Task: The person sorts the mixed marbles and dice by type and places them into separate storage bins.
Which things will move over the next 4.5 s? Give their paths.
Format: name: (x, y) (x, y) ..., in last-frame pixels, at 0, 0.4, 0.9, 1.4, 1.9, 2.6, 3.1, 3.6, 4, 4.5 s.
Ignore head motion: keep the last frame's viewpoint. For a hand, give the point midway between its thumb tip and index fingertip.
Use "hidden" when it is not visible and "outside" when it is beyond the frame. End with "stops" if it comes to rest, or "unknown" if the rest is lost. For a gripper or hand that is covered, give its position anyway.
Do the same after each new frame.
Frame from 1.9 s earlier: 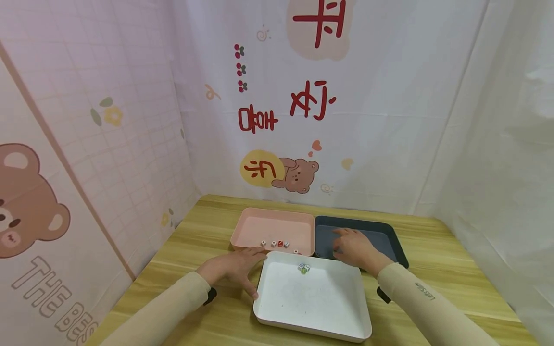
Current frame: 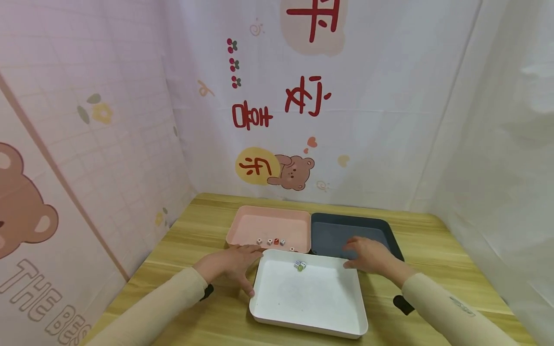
left hand: (260, 275) (266, 266) (281, 264) (290, 266) (297, 270) (302, 270) (302, 269) (301, 268) (305, 268) (312, 253)
right hand: (345, 261) (350, 272) (356, 283) stops

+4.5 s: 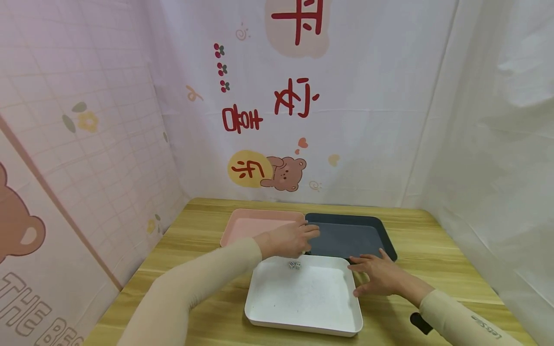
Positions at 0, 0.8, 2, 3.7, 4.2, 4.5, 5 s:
left hand: (306, 253) (320, 242) (321, 247) (298, 266) stops

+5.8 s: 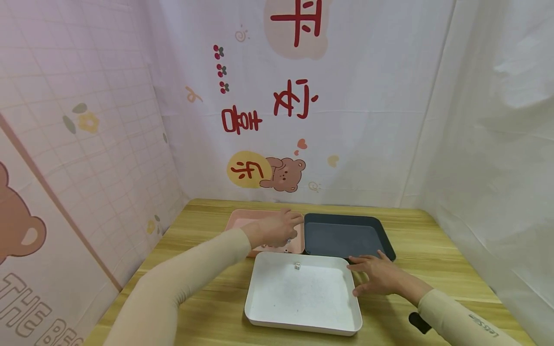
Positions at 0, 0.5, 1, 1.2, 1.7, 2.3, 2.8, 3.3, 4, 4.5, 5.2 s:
small white die: hidden (280, 227) (274, 232) (271, 234) (264, 240) stops
left hand: (290, 241) (283, 232) (268, 227) (263, 228) (259, 232) (265, 230) (287, 241) (300, 261) (300, 270) stops

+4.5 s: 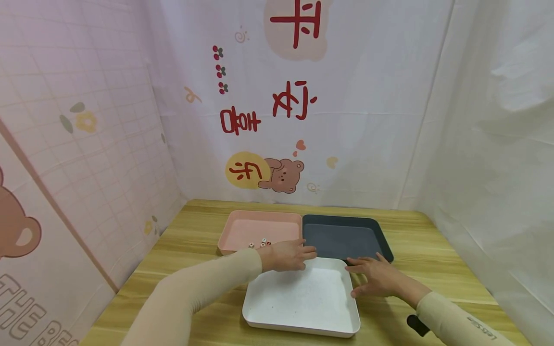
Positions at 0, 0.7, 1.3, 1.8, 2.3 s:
left hand: (297, 266) (298, 267) (295, 246) (281, 233) unknown

